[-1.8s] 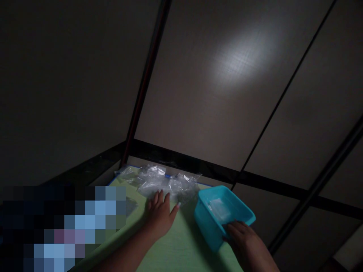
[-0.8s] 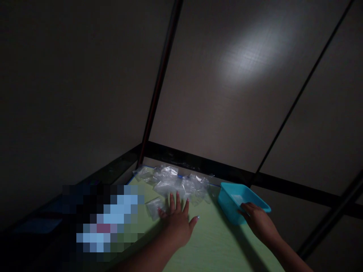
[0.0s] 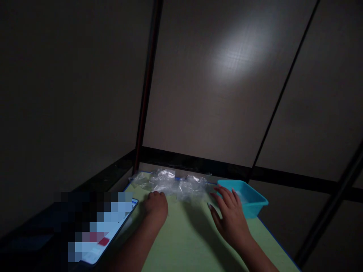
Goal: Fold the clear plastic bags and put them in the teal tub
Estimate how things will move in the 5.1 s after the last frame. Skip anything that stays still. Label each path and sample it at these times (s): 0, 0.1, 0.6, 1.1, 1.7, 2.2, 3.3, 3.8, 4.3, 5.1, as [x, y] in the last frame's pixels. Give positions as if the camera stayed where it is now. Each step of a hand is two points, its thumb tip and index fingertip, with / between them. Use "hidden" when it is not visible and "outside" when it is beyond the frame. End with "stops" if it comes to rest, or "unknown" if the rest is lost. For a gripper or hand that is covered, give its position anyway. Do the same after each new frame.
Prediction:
clear plastic glove: [165, 217] [168, 218] [182, 223] [218, 229] [229, 231] [230, 233] [224, 230] [217, 224] [227, 224] [232, 245]
left hand: [159, 198]/[162, 198] [159, 200]/[161, 198] [172, 216]/[173, 209] [195, 205]/[188, 212] [195, 210]/[193, 210] [181, 191]/[183, 193] [184, 195]/[188, 206] [180, 193]/[184, 193] [187, 197]/[194, 194] [193, 207]/[191, 209]
right hand: [212, 207]/[210, 195] [202, 209]/[199, 198] [197, 214]/[194, 211] [197, 211]/[198, 212] [202, 207]/[200, 215] [211, 203]/[208, 216] [207, 207]/[208, 206] [212, 200]/[212, 196] [195, 228]/[199, 195] unknown

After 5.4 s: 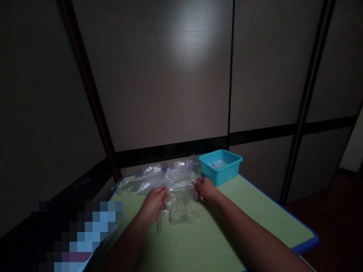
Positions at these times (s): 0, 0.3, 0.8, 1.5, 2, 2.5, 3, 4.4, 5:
clear plastic glove: [181, 202] [182, 207] [184, 212] [181, 217] [179, 217] [181, 217] [180, 215] stops
left hand: [169, 186]/[168, 194] [170, 193]/[166, 197] [184, 209]/[185, 206] [177, 201]/[181, 193] [177, 206]/[176, 193] [183, 215]/[181, 193] [183, 210]/[182, 193] [182, 210]/[182, 198] [181, 202]/[180, 189]
right hand: [192, 182]/[195, 187] [194, 185]/[196, 186] [196, 191]/[194, 183] [196, 182]/[195, 176] [184, 192]/[186, 205] [196, 188]/[196, 189] [193, 188]/[195, 191] [186, 195]/[183, 198] [192, 182]/[193, 183]

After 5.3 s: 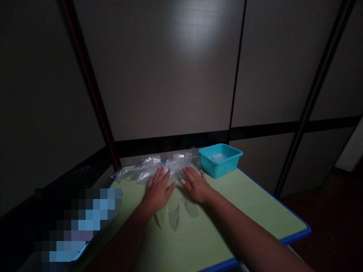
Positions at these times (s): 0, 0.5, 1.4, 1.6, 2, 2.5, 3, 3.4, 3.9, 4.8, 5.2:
left hand: [174, 184]/[171, 171] [180, 194]/[176, 179] [183, 193]/[178, 182] [183, 193]/[179, 182] [183, 193]/[177, 177] [183, 195]/[176, 179] [182, 194]/[173, 181] [180, 192]/[173, 177] [172, 187]/[162, 176] [146, 170]/[146, 183] [139, 173]/[140, 187]
right hand: [183, 183]/[183, 169] [186, 210]/[182, 180] [178, 193]/[177, 180] [178, 193]/[177, 180] [178, 189]/[177, 176] [177, 190]/[177, 180] [177, 192]/[177, 180] [179, 192]/[177, 176] [179, 188]/[180, 171] [189, 174]/[192, 177] [207, 167]/[212, 176]

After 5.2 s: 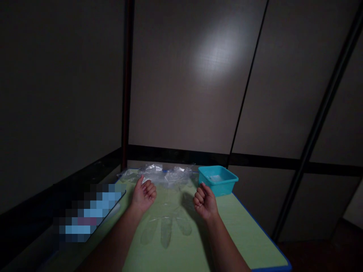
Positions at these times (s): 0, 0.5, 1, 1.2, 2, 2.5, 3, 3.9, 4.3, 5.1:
left hand: [145, 177]/[143, 190] [145, 175]/[149, 181] [154, 175]/[172, 178] [157, 177]/[172, 179] [143, 177]/[148, 180] [143, 177]/[149, 180] [165, 187]/[162, 173] [172, 205]/[169, 193] [167, 194]/[165, 189] [150, 177]/[161, 182]
right hand: [203, 184]/[206, 194] [212, 183]/[207, 192] [208, 181]/[185, 178] [206, 182]/[183, 180] [211, 184]/[208, 194] [210, 183]/[205, 191] [185, 192]/[186, 179] unknown

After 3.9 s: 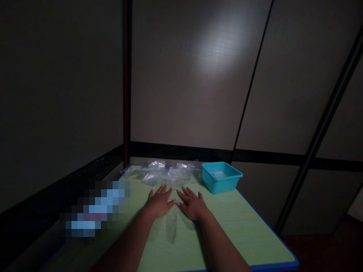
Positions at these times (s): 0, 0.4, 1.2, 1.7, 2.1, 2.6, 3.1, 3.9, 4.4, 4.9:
clear plastic glove: [172, 212] [172, 212] [172, 212] [172, 212] [173, 225] [175, 219] [175, 219] [176, 219] [175, 218] [174, 221]
left hand: [175, 201]/[173, 189] [170, 190]/[169, 185] [153, 173]/[164, 178] [177, 204]/[172, 190] [173, 223]/[179, 200] [173, 214]/[174, 194] [177, 213]/[175, 195] [180, 209]/[178, 195] [179, 206]/[176, 195] [180, 221]/[178, 194]

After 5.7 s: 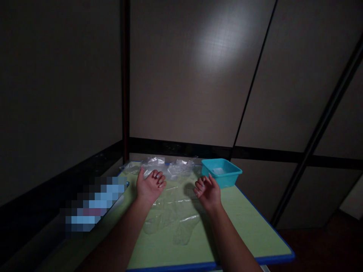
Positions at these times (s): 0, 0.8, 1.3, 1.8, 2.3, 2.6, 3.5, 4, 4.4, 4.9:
left hand: [145, 167]/[153, 176] [147, 167]/[149, 180] [149, 167]/[148, 183] [149, 167]/[156, 175] [150, 166]/[172, 163] [163, 170]/[167, 171] [166, 186]/[165, 180] [168, 188]/[170, 186] [165, 172]/[171, 185] [172, 183]/[172, 183]
right hand: [209, 174]/[204, 182] [210, 176]/[210, 186] [206, 180]/[210, 188] [209, 179]/[211, 188] [213, 174]/[191, 170] [201, 176]/[193, 175] [183, 197]/[186, 183] stops

